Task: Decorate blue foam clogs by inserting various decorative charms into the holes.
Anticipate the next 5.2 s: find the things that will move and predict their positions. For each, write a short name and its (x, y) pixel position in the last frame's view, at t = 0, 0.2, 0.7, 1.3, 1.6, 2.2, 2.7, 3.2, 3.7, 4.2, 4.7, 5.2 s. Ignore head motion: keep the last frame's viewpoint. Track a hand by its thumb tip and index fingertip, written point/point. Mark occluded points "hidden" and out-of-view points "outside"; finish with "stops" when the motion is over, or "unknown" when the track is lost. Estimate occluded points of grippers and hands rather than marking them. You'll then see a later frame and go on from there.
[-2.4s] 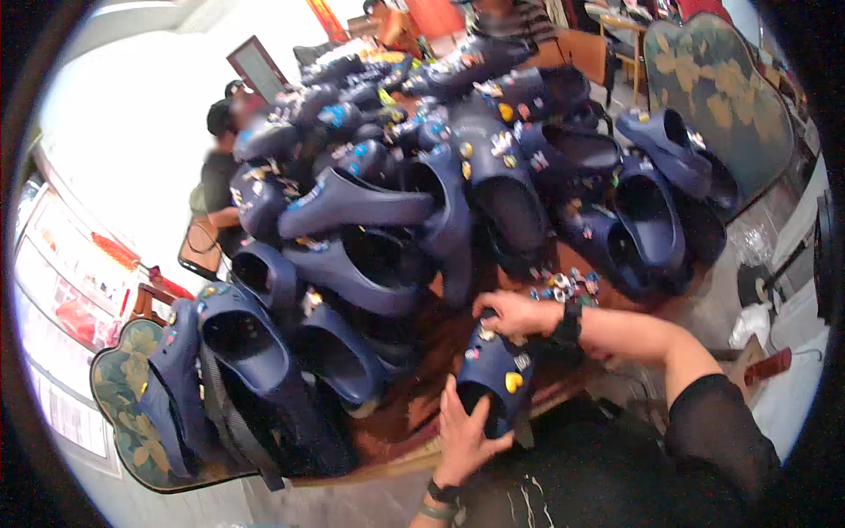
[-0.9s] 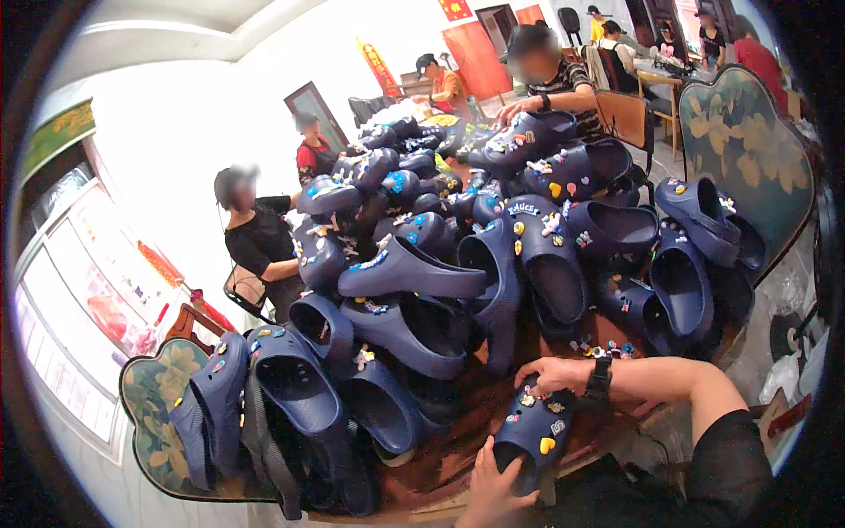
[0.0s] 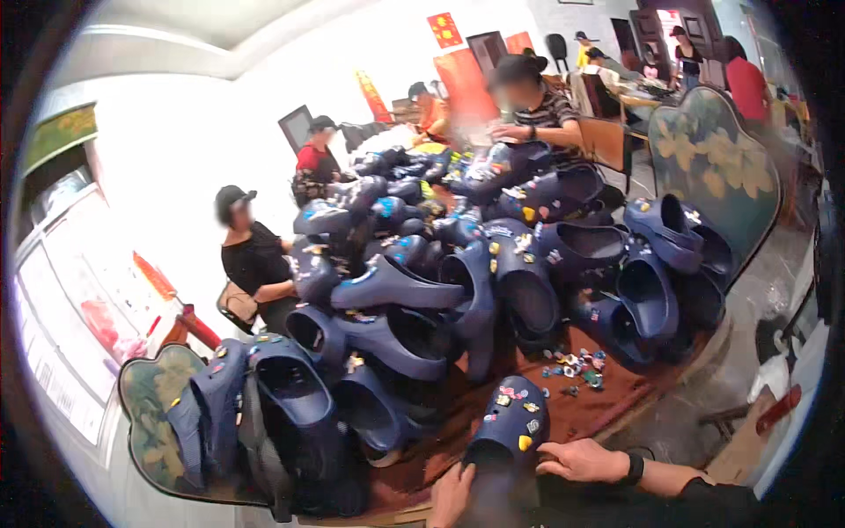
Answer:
navy clog with yellow heart and pink charms: (506, 442) (493, 397) (607, 201) (606, 212) (621, 217) stops
red metal thermos: (778, 412) (778, 412) (778, 412) (778, 412) (778, 412) (778, 412) (778, 412) (762, 407) (720, 429) (659, 450) (526, 465) (535, 472)
red thermos lid with white stopper: (794, 396) (794, 396) (794, 396) (794, 396) (794, 396) (794, 396) (794, 396) (779, 387) (739, 413) (675, 441) (516, 464) (520, 471)
left hand: (476, 468)/(466, 462) (489, 452)/(479, 439) (528, 456)/(517, 434) (507, 460)/(507, 457) (515, 462)/(512, 463) (488, 459)/(483, 458) (553, 476)/(554, 470) (562, 475)/(565, 465) (610, 498)/(641, 471) (546, 490)/(556, 469) (524, 479)/(510, 426) (530, 488)/(496, 451)
right hand: (538, 471)/(540, 452) (522, 460)/(545, 403) (641, 222)/(641, 191) (619, 203)/(621, 184) (666, 401)/(670, 399) (678, 368)/(689, 355) (771, 431)/(767, 422) (758, 406)/(767, 402) (590, 504)/(570, 477) (524, 500)/(512, 469) (507, 495)/(487, 453) (509, 500)/(494, 465)

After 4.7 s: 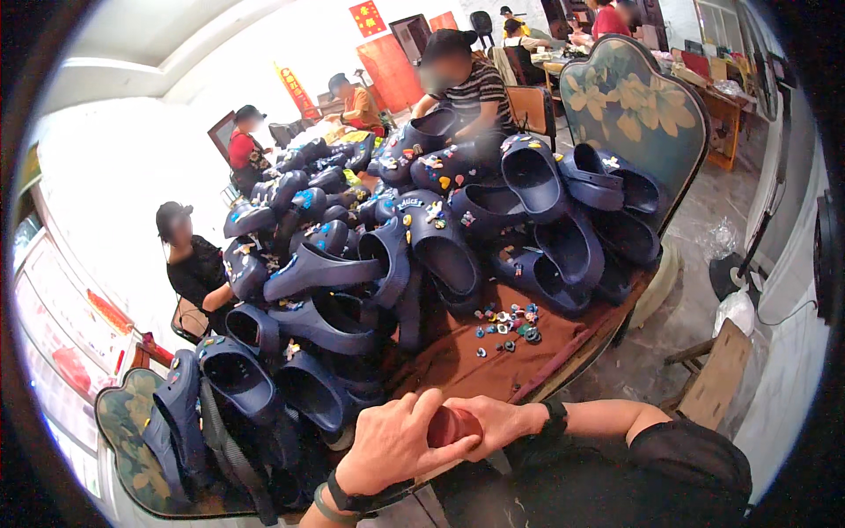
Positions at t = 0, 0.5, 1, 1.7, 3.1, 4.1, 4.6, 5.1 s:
red metal thermos: (465, 429) (476, 437) (526, 400) (574, 415) (533, 464) (509, 449) (520, 466) (524, 448)
red thermos lid with white stopper: (442, 426) (444, 434) (384, 436) (417, 438) (420, 436) stops
left hand: (469, 444)/(443, 393) (477, 453)/(434, 419) (406, 441)/(382, 409) (441, 436)/(409, 426) (440, 433)/(417, 418) (441, 434)/(416, 419) (444, 446)/(424, 439) (447, 439)/(416, 426)
right hand: (462, 464)/(434, 424) (466, 469)/(442, 435) (520, 433)/(504, 377) (587, 444)/(536, 381) (542, 502)/(481, 447) (511, 487)/(447, 423) (513, 505)/(449, 442) (514, 500)/(455, 435)

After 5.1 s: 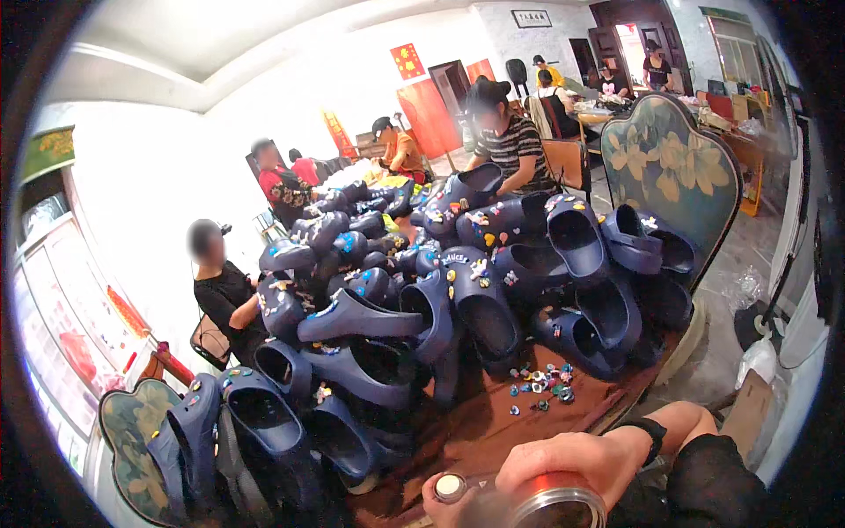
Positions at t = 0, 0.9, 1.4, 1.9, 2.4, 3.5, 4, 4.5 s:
red metal thermos: (554, 500) (558, 500) (561, 492) (571, 496) (549, 489) hidden (619, 468) hidden
red thermos lid with white stopper: (449, 488) (447, 487) (447, 485) (441, 490) (527, 503) (624, 431) (615, 468) (627, 455)
left hand: (470, 489)/(439, 474) (474, 487)/(440, 474) (470, 485)/(440, 471) (462, 494)/(431, 476) (550, 524)/(527, 465) (646, 444)/(642, 426) (628, 476)/(638, 439) (638, 467)/(652, 426)
right hand: outside/(508, 491) outside/(527, 514) outside/(508, 509) outside/(521, 501) (553, 512)/(535, 469) (607, 468)/(618, 440) (601, 492)/(601, 455) (615, 482)/(607, 448)

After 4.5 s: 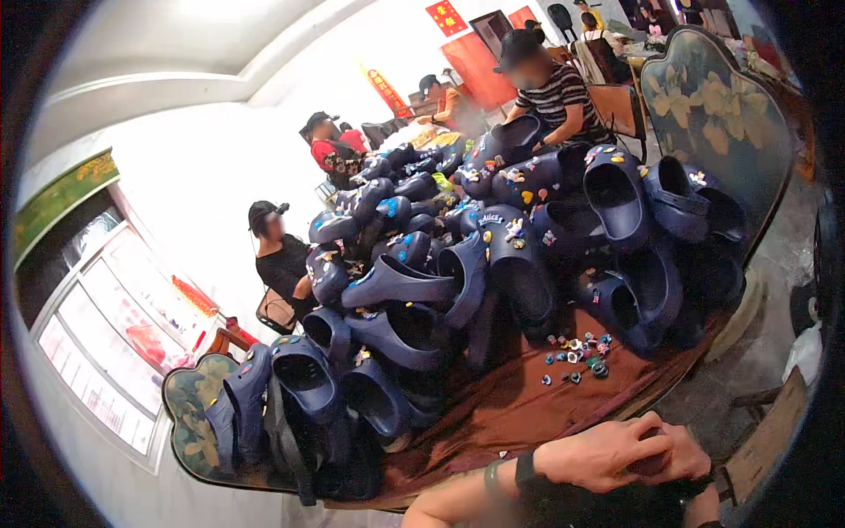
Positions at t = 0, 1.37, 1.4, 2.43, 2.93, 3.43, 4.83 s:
red metal thermos: hidden (690, 463) (689, 462) (781, 396) hidden hidden hidden
red thermos lid with white stopper: (650, 457) (698, 432) (697, 431) (795, 375) hidden hidden hidden
navy clog with blue and white charms: (395, 285) (395, 285) (395, 285) (395, 285) (395, 285) (395, 285) (388, 446)
left hand: (649, 481)/(675, 437) (647, 446)/(670, 402) (653, 453)/(675, 406) (513, 440)/(505, 410) (459, 428)/(450, 415) (431, 409)/(350, 403) outside/(365, 492)
right hand: (636, 481)/(638, 439) (689, 437)/(680, 422) (684, 441)/(676, 423) (756, 396)/(767, 384) unknown

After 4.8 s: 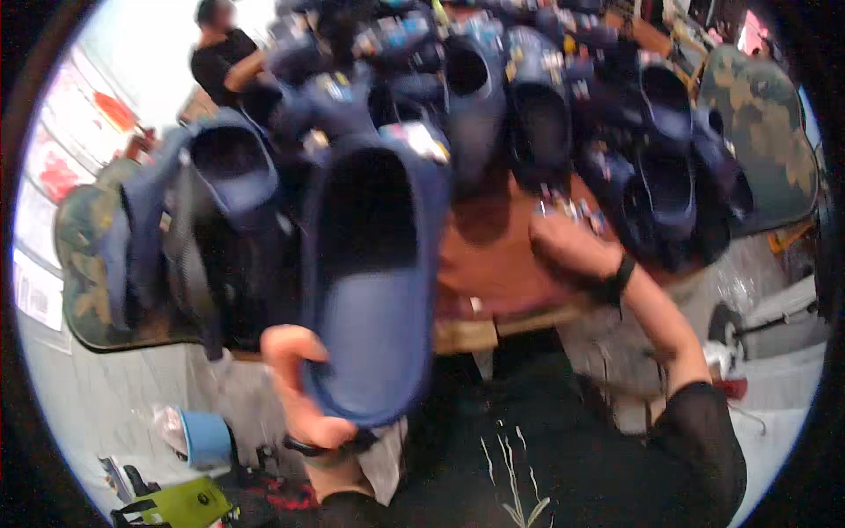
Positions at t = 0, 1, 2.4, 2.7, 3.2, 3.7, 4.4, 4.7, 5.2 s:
navy clog with blue and white charms: (371, 271) (480, 283) (507, 313) (509, 297) (508, 304) (504, 292) (506, 294) (501, 304) (502, 300)
white cartoon figure charm: (425, 143) (564, 228) (564, 228) (564, 228) (564, 228) (572, 213) (596, 197) hidden hidden
left hand: (356, 418)/(311, 349) (425, 359)/(429, 320) (487, 320)/(470, 276) (491, 308)/(475, 269) (488, 317)/(472, 278) unknown
right hand: (550, 244)/(546, 239) (495, 345)/(491, 334) (505, 240)/(504, 223) (516, 240)/(509, 221) (537, 224)/(538, 220) (534, 248)/(526, 229) (527, 236)/(545, 235) (502, 243)/(494, 220) (495, 207)/(493, 206)

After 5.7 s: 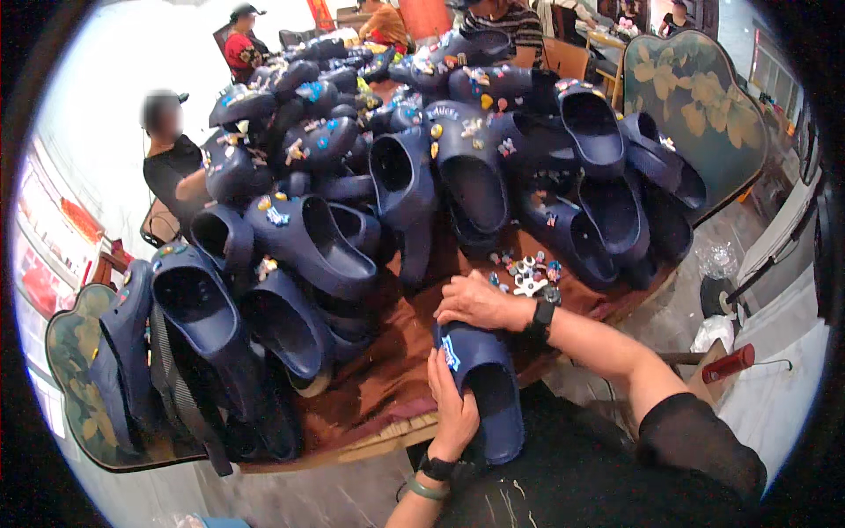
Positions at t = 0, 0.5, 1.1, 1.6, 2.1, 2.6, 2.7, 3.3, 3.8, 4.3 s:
navy clog with blue and white charms: (481, 376) (480, 360) (484, 363) (483, 363) (448, 366) (439, 384) (438, 376) (446, 377) (438, 396) (443, 385)
round blue charm: (444, 318) (496, 265) hidden hidden hidden hidden hidden hidden hidden hidden
blue and white lettering charm: (449, 351) (449, 351) (438, 358) hidden hidden hidden hidden (465, 310) (426, 356) (422, 358)
left hand: (462, 390)/(440, 349) (466, 384)/(444, 341) (474, 399)/(440, 366) (476, 396)/(444, 356) (423, 390)/(408, 356) (481, 416)/(461, 389) (469, 406)/(454, 380) (476, 399)/(465, 403) (481, 403)/(470, 401) (481, 403)/(470, 405)
right hand: (441, 321)/(441, 317) (489, 272)/(489, 257) (442, 376)/(445, 363) (461, 292)/(483, 288) (433, 303)/(452, 301) (427, 323)/(437, 311) (437, 327)/(438, 315) (481, 308)/(476, 305) (454, 343)/(446, 339) (450, 351)/(438, 355)

